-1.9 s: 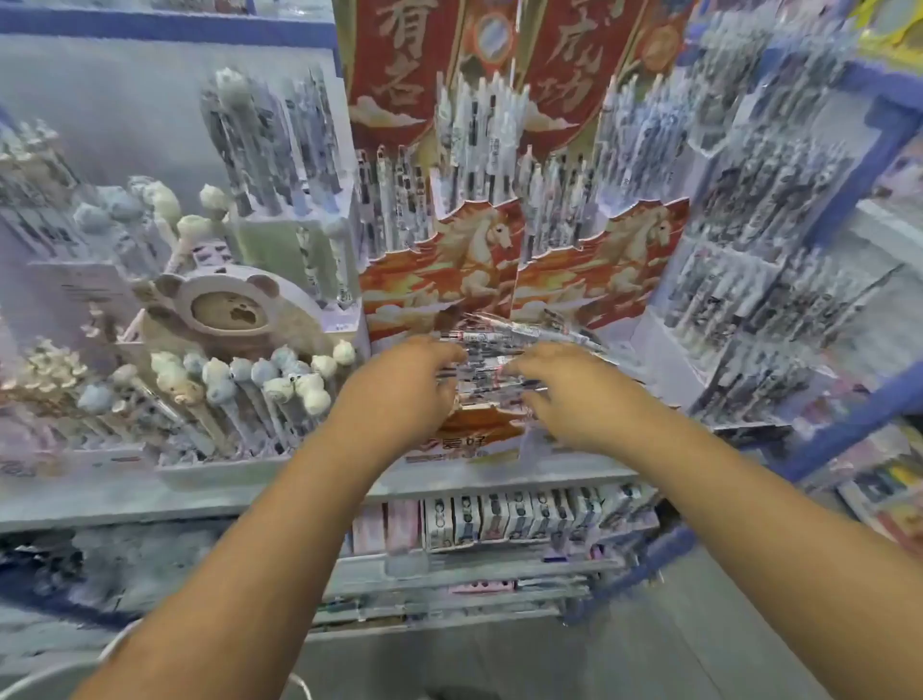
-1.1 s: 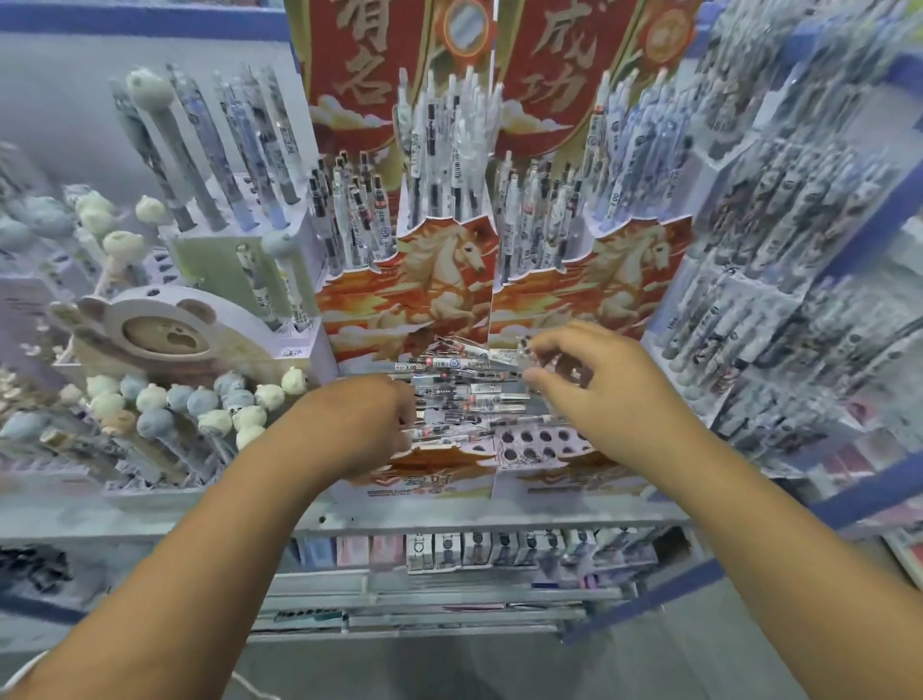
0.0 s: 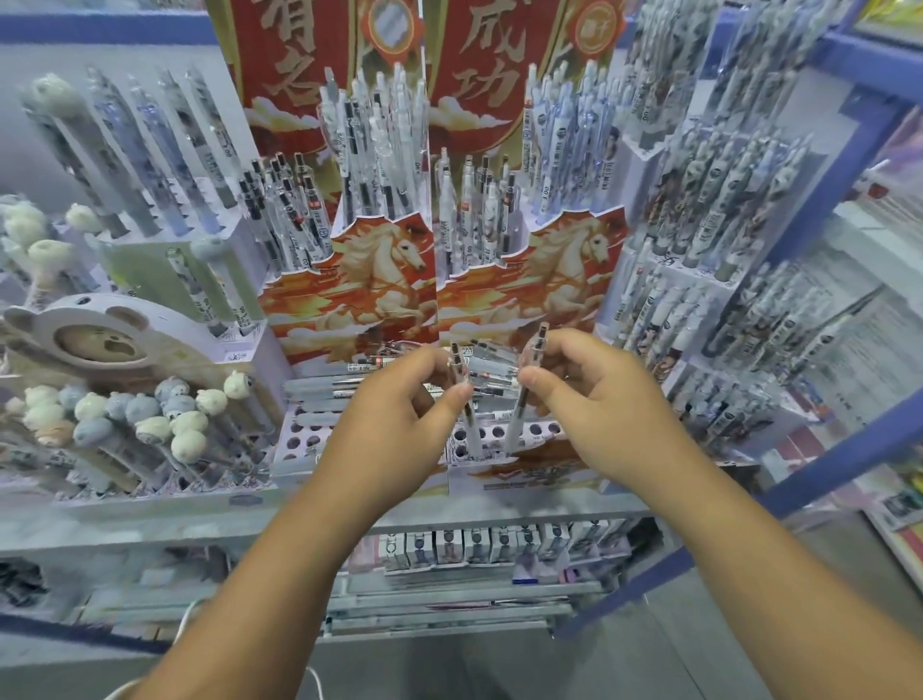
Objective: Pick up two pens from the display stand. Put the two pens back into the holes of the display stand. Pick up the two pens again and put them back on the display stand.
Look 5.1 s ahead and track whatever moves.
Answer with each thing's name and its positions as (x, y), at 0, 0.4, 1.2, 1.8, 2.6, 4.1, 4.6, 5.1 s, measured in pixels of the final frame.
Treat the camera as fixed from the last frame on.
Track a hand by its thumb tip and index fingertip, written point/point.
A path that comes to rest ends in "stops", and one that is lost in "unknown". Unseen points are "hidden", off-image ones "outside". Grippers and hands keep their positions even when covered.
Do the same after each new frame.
clear gel pen with black tip: (466, 401) (460, 391) (447, 399) (467, 424) (461, 424) hidden hidden hidden
clear gel pen with black tip: (526, 388) (516, 387) (503, 397) (484, 422) (483, 424) hidden hidden hidden
clear gel pen with black tip: hidden hidden hidden hidden (400, 436) (496, 408) (510, 410) hidden
clear gel pen with black tip: hidden hidden hidden hidden (511, 418) (542, 397) (529, 410) hidden
left hand: (470, 385)/(459, 395) (460, 379)/(464, 382) (444, 385)/(445, 381) (470, 423)/(460, 417) (371, 426)/(373, 428) (517, 407)/(496, 408) (522, 426)/(492, 424) (474, 389)/(461, 374)
right hand: (526, 371)/(521, 373) (514, 374)/(515, 376) (506, 378)/(514, 392) (473, 423)/(495, 425) (519, 423)/(526, 424) (542, 385)/(542, 380) (522, 418)/(524, 409) (551, 365)/(520, 358)

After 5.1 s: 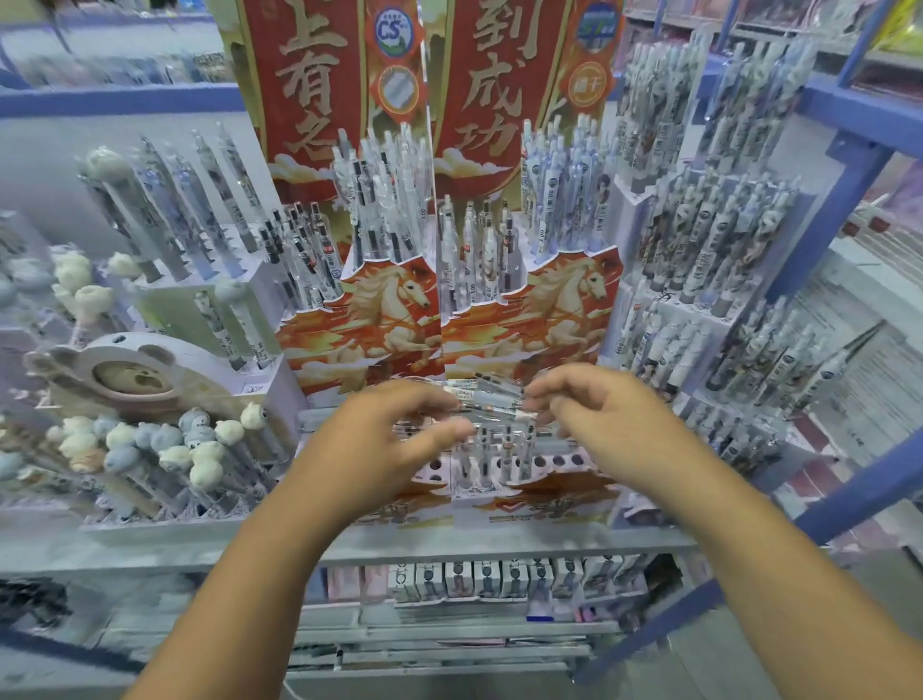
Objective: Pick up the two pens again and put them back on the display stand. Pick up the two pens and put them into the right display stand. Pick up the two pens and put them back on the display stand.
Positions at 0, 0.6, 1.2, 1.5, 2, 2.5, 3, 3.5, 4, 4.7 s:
clear gel pen with black tip: hidden (420, 431) (432, 421) (452, 372) (552, 402) (549, 435) (554, 443) hidden hidden hidden
clear gel pen with black tip: hidden (438, 397) (524, 334) (602, 377) (622, 422) (597, 426) (581, 438) hidden hidden hidden
left hand: (473, 424)/(464, 407) (405, 435)/(398, 422) (417, 423)/(407, 427) (435, 344)/(436, 335) (549, 372)/(558, 337) (558, 414)/(561, 399) (566, 436)/(558, 425) (532, 447)/(523, 381) (365, 446)/(378, 407) (363, 405)/(363, 396)
right hand: (552, 399)/(521, 393) (473, 406)/(475, 404) (554, 375)/(538, 360) (600, 396)/(591, 375) (614, 425)/(625, 394) (585, 442)/(586, 430) (571, 454)/(582, 450) (528, 439)/(529, 362) (413, 411)/(423, 366) (450, 410)/(450, 409)

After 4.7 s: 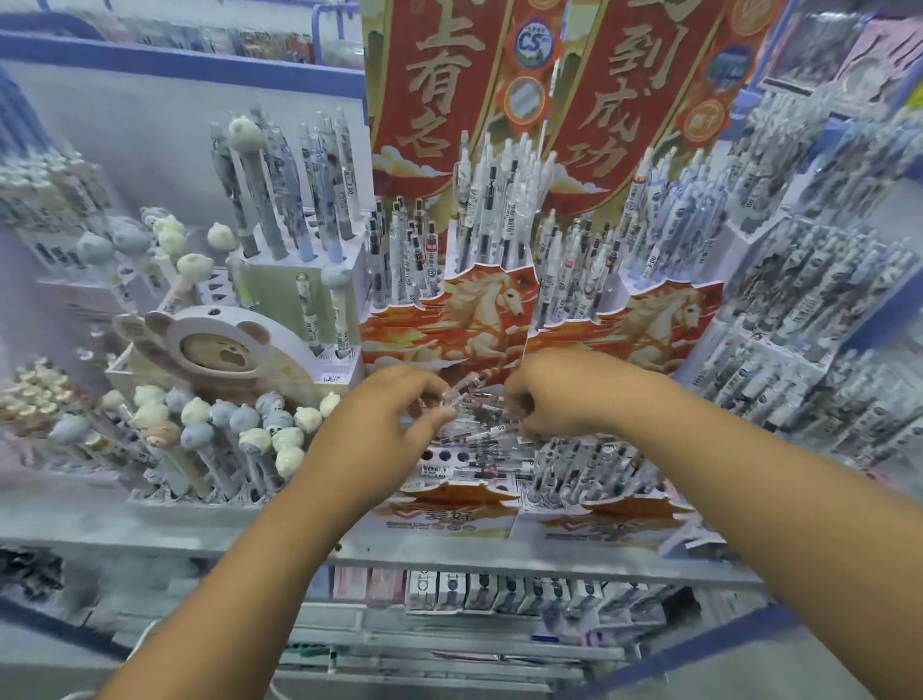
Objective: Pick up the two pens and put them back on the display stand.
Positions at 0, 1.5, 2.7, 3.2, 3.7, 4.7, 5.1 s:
clear gel pen with black tip: (450, 397) (695, 433) hidden hidden hidden hidden hidden
clear gel pen with black tip: (499, 411) (738, 452) hidden hidden hidden hidden hidden
clear gel pen with black tip: hidden hidden hidden hidden (523, 447) (557, 439) (572, 417)
clear gel pen with black tip: hidden hidden hidden hidden hidden (574, 424) (573, 406)
left hand: (451, 409)/(450, 399) (706, 423)/(704, 415) (520, 454)/(516, 435) (532, 494)/(523, 432) (528, 455)/(523, 431) (521, 461)/(550, 461) (554, 404)/(559, 395)
right hand: (525, 422)/(526, 421) (731, 452)/(731, 425) (595, 390)/(587, 401) (565, 449)/(565, 430) (583, 442)/(571, 428) (588, 422)/(584, 423) (580, 410)/(582, 404)

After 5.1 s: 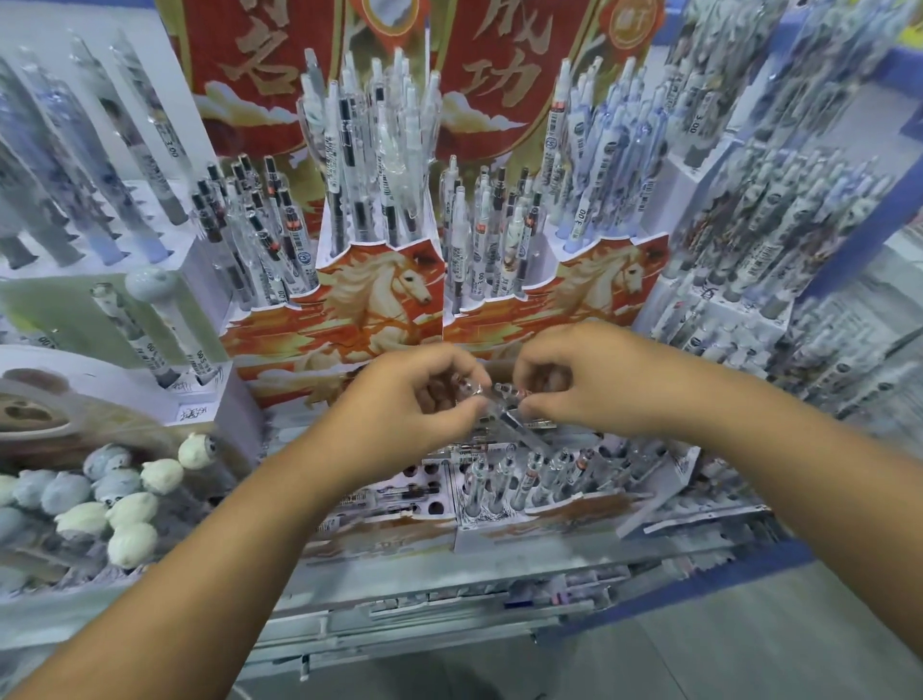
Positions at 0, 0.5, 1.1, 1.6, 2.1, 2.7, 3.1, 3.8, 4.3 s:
clear gel pen with black tip: (505, 419) (476, 420) (477, 465) (478, 460) hidden hidden hidden hidden hidden
clear gel pen with black tip: (508, 400) (537, 396) (510, 428) (505, 456) hidden hidden hidden hidden hidden
clear gel pen with black tip: hidden hidden hidden hidden (389, 497) (384, 468) (425, 352) (540, 393) (532, 416)
clear gel pen with black tip: hidden hidden hidden hidden (508, 439) (509, 442) (550, 381) (601, 393) (566, 425)
left hand: (483, 404)/(487, 393) (480, 400)/(495, 386) (477, 458)/(497, 431) (473, 462)/(483, 455) (356, 497)/(362, 477) (332, 485)/(326, 481) (398, 401)/(423, 391) (550, 415)/(542, 410) (540, 435)/(565, 418)
right hand: (516, 404)/(518, 397) (540, 392)/(534, 400) (511, 421)/(506, 426) (500, 450)/(488, 446) (510, 438)/(488, 426) (529, 440)/(530, 443) (540, 379)/(537, 364) (606, 377)/(603, 382) (568, 412)/(551, 412)

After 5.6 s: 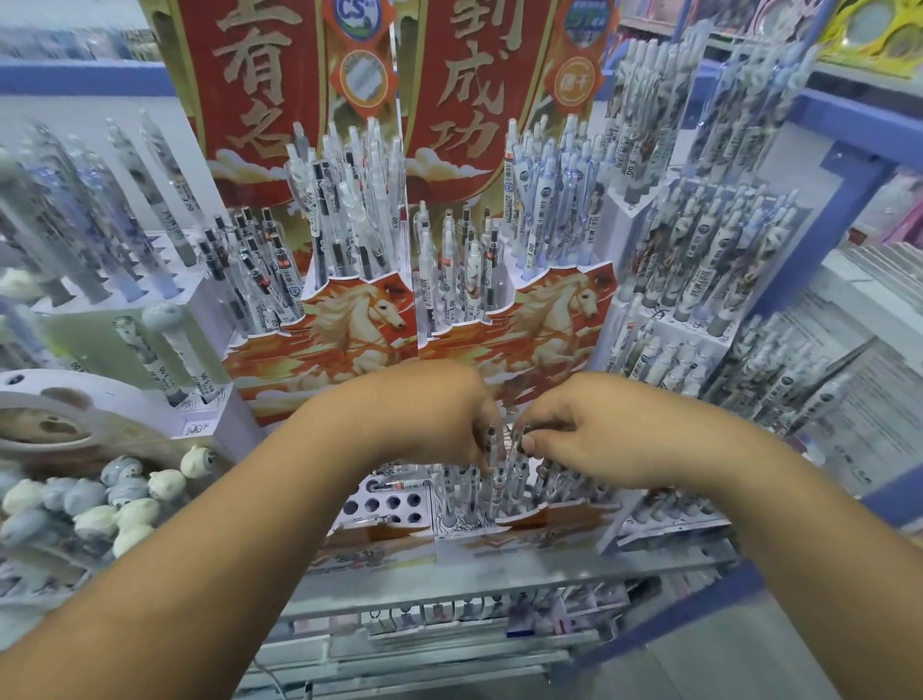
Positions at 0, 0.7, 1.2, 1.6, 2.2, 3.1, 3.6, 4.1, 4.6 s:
clear gel pen with black tip: hidden (404, 458) (406, 458) (427, 410) (537, 439) hidden hidden hidden hidden
clear gel pen with black tip: hidden hidden (440, 415) (504, 392) (562, 437) hidden hidden hidden hidden
clear gel pen with black tip: hidden hidden hidden hidden hidden hidden (409, 460) (412, 464) (489, 376)
clear gel pen with black tip: hidden hidden hidden hidden hidden hidden (426, 420) (435, 421) (586, 372)
left hand: (479, 462)/(502, 458) (382, 484)/(373, 464) (390, 472)/(381, 463) (402, 393)/(406, 393) (541, 412)/(546, 402) (462, 397)/(483, 387) (399, 503)/(377, 500) (389, 461)/(366, 467) (462, 354)/(467, 342)
right hand: (518, 434)/(556, 453) (475, 422)/(460, 423) (512, 419)/(494, 434) (508, 393)/(505, 396) (566, 414)/(570, 406) (599, 441)/(594, 454) (473, 435)/(467, 443) (486, 432)/(477, 430) (573, 362)/(570, 350)

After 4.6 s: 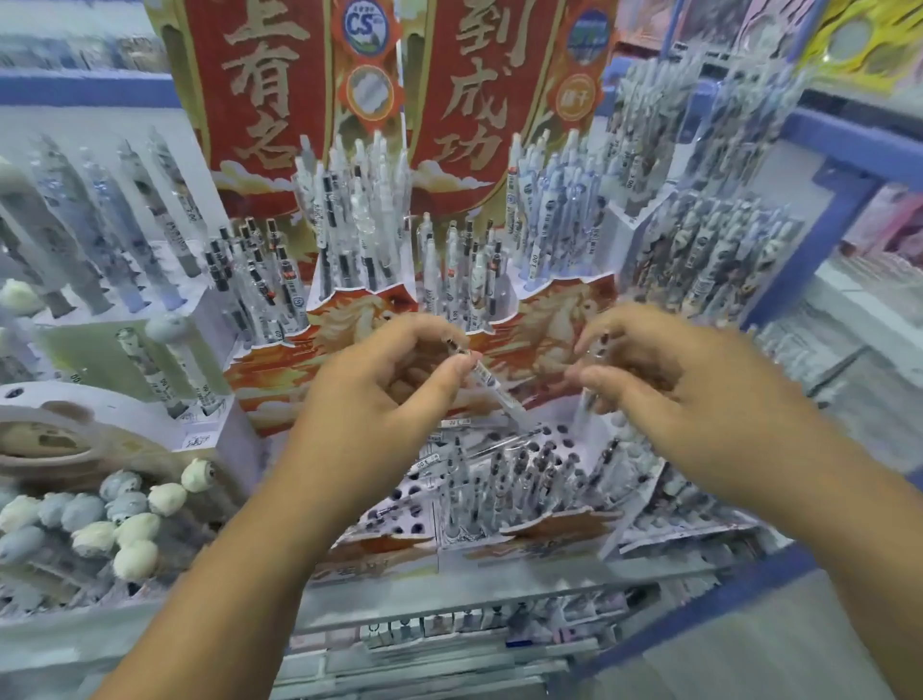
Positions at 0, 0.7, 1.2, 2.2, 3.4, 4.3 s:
clear gel pen with black tip: (493, 387) (583, 422) (590, 417) (601, 441) hidden hidden
clear gel pen with black tip: (590, 382) (607, 456) (600, 460) (632, 441) hidden hidden
clear gel pen with black tip: hidden hidden hidden hidden (414, 501) (299, 515)
clear gel pen with black tip: hidden hidden hidden hidden (437, 425) (419, 433)
left hand: (467, 365)/(472, 353) (590, 392)/(590, 385) (591, 392)/(607, 380) (596, 418)/(615, 414) (380, 514)/(375, 515) (337, 437)/(334, 456)
right hand: (576, 372)/(573, 361) (600, 431)/(586, 421) (596, 433)/(571, 408) (637, 435)/(612, 426) (512, 429)/(494, 447) (474, 429)/(474, 425)

